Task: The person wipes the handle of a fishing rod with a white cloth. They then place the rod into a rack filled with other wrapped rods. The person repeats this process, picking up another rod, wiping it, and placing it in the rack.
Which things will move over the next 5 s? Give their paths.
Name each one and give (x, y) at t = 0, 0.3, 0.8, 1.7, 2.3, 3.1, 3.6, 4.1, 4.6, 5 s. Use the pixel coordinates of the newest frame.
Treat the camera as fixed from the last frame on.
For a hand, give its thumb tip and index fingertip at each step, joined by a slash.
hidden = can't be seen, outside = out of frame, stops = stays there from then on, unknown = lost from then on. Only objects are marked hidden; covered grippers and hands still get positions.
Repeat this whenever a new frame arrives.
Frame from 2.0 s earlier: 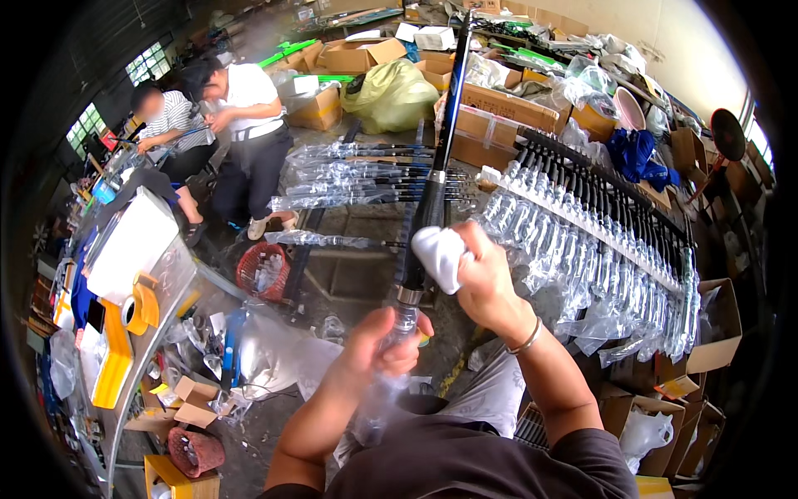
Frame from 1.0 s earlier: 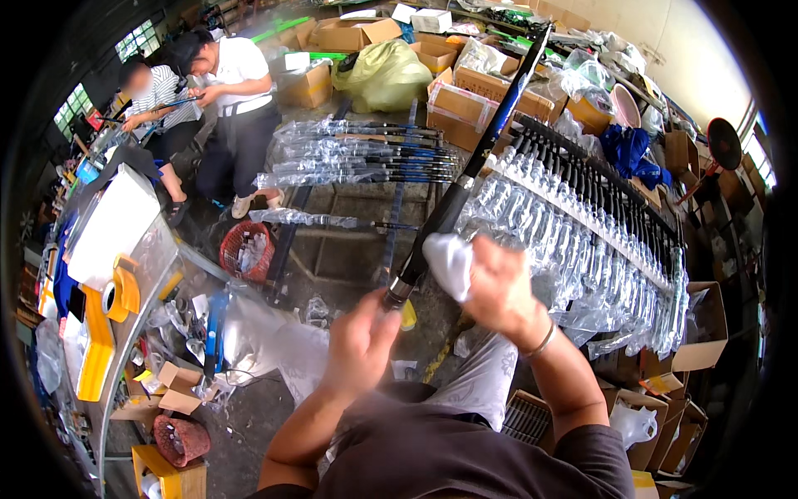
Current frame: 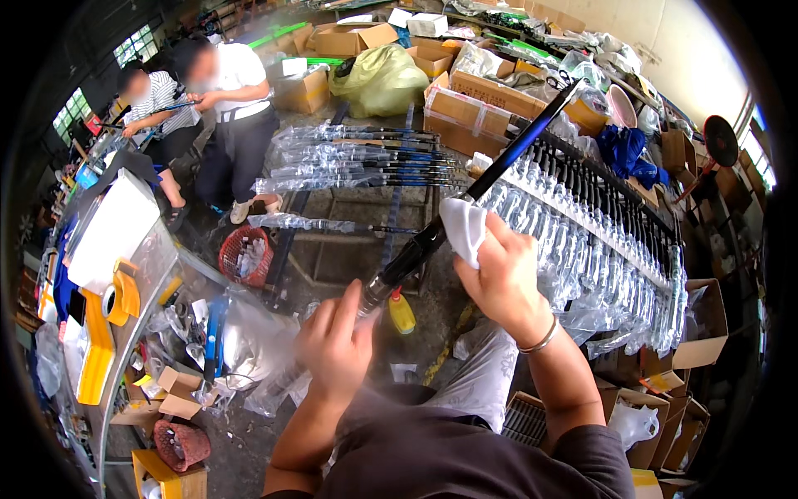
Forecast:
black fishing rod with plastic-wrapped handle: (436, 232) (437, 226) (426, 242) (438, 218) (439, 219) (432, 232) (425, 232) (434, 233) (420, 226) (376, 223)
white cloth: (463, 228) (432, 257) (446, 247) (444, 250) (460, 247) (437, 260) (430, 260) (420, 262) (416, 265) (498, 219)
left hand: (365, 315)/(355, 288) (385, 318)/(369, 291) (399, 322)/(388, 298) (385, 309)/(431, 313) (385, 306)/(436, 328) (393, 305)/(421, 314) (395, 318)/(390, 300) (388, 307)/(376, 287) (389, 318)/(386, 301) (369, 286)/(376, 279)
right hand: (452, 262)/(456, 242) (442, 282)/(444, 267) (446, 278)/(446, 267) (449, 258)/(441, 249) (454, 249)/(442, 241) (444, 277)/(438, 268) (445, 282)/(438, 272) (439, 282)/(431, 267) (433, 284)/(431, 270) (477, 239)/(470, 213)

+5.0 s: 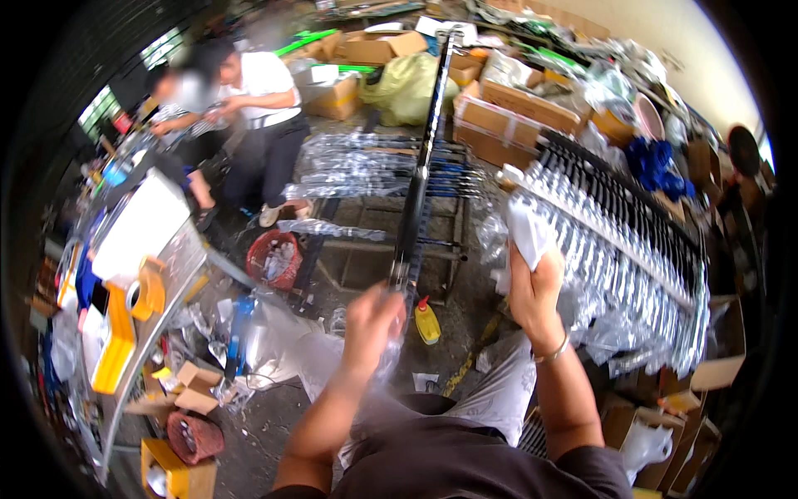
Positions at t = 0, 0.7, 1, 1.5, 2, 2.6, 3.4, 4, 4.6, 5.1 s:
black fishing rod with plastic-wrapped handle: (408, 231) (410, 209) (413, 211) (414, 211) (427, 223) (449, 230) (454, 234) (455, 237) (443, 229) (444, 224)
white cloth: (529, 232) (458, 334) (459, 335) (460, 339) (474, 264) (461, 198) (468, 197) (469, 197) (482, 182) (413, 239)
left hand: (398, 294)/(405, 287) (417, 224)/(426, 231) (420, 224)/(428, 231) (423, 224)/(430, 233) (431, 241)/(444, 246) (448, 252)/(465, 258) (457, 256)/(471, 264) (460, 260)/(471, 266) (455, 269)/(457, 270) (456, 277)/(454, 278)
right hand: (507, 252)/(501, 225) (449, 354)/(434, 329) (437, 358)/(434, 330) (443, 364)/(433, 334) (464, 256)/(454, 256) (461, 160)/(436, 165) (464, 168)/(452, 169) (465, 168)/(447, 173) (470, 186)/(468, 173) (443, 248)/(427, 240)

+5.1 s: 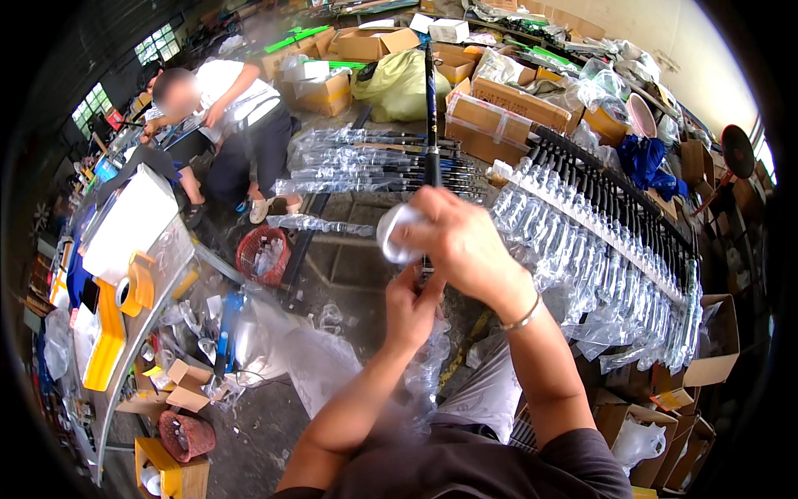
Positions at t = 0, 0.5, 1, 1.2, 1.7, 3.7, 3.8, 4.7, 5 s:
black fishing rod with plastic-wrapped handle: (431, 218) (423, 220) (411, 203) (423, 200) (436, 199) (527, 204) (547, 207) (694, 285) (693, 284)
white cloth: (399, 233) (484, 230) (477, 347) (475, 336) (488, 328) (549, 341) (558, 342) (690, 333) (685, 330)
left hand: (443, 272)/(441, 273) (433, 270)/(436, 259) (428, 250)/(432, 234) (443, 251)/(445, 236) (450, 234)/(459, 224) (521, 261)/(501, 213) (521, 265)/(501, 217) (509, 388)/(525, 369) (511, 386)/(522, 368)
right hand: (429, 242)/(413, 234) (478, 239)/(474, 227) (453, 370)/(467, 344) (452, 360)/(473, 333) (467, 343)/(485, 326) (529, 352)/(550, 331) (537, 351)/(559, 331) (678, 335)/(690, 332) (676, 334)/(688, 330)

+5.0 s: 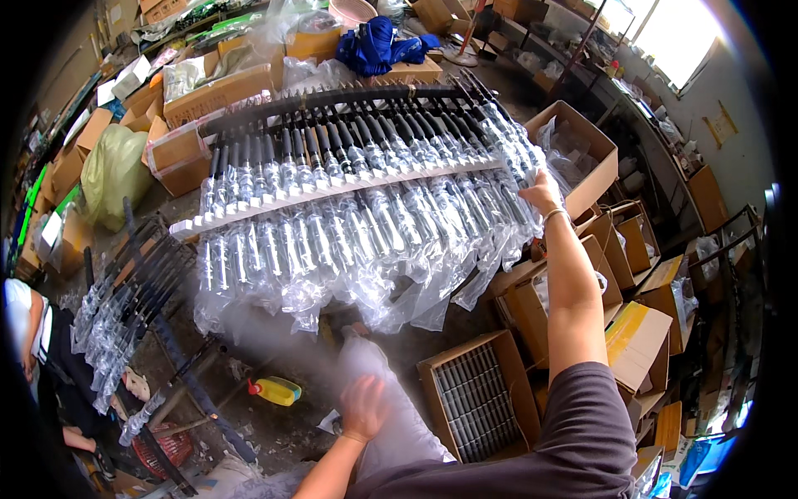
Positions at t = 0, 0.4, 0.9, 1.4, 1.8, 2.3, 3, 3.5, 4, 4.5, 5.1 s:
white cloth: (531, 180) (530, 181) (530, 175) (529, 173) (523, 170) (524, 172) (530, 169) (525, 168) (524, 167) (531, 174) (528, 236)
right hand: (522, 192)/(535, 175) (522, 194)/(535, 175) (522, 187)/(534, 171) (526, 184)/(533, 165) (521, 183)/(530, 164) (517, 184)/(528, 166) (526, 179)/(536, 163) (522, 180)/(533, 161) (521, 179)/(532, 161) (527, 180)/(539, 164) (536, 214)/(537, 216)

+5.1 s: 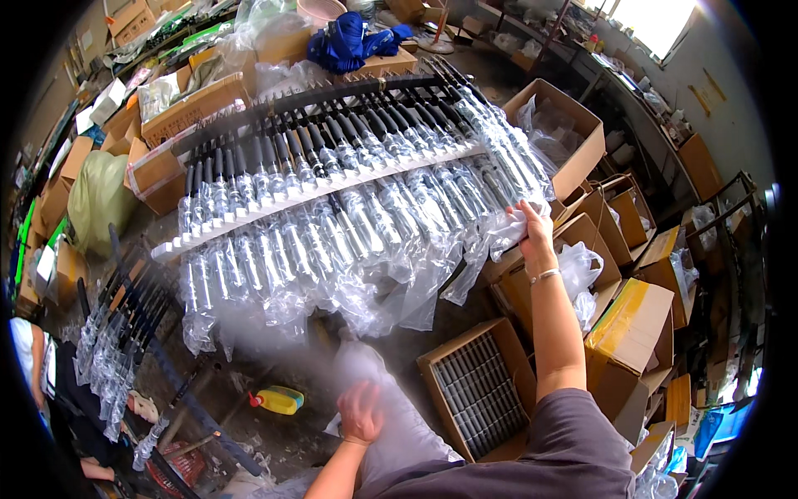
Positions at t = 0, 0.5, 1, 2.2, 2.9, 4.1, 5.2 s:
white cloth: (516, 222) (498, 197) (495, 198) (499, 217) (465, 340) (412, 373) (534, 180)
right hand: (523, 199)/(524, 200) (517, 181)/(520, 185) (509, 177)/(515, 182) (513, 193)/(513, 193) (471, 315)/(471, 316) (411, 352)/(411, 353) (525, 187)/(539, 181)

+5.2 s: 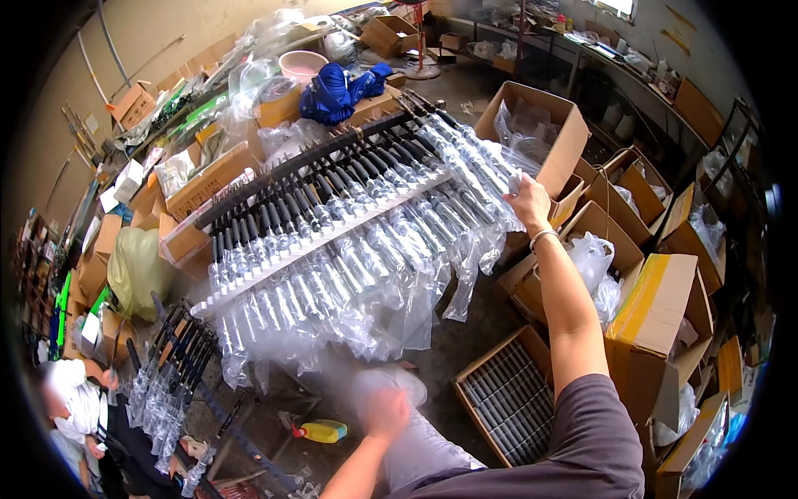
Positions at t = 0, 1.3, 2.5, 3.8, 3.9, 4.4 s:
white cloth: (514, 187) hidden hidden (411, 405) (394, 406) (385, 399)
left hand: (403, 404)/(403, 395) (403, 402)/(404, 400) (403, 405)/(404, 400) (342, 459)/(336, 450) (320, 470)/(313, 461) (234, 439)/(226, 434)
right hand: (506, 196)/(519, 186) (519, 194)/(519, 186) (499, 199)/(504, 186) (406, 380)/(389, 390) (390, 382)/(377, 395) (378, 372)/(368, 387)

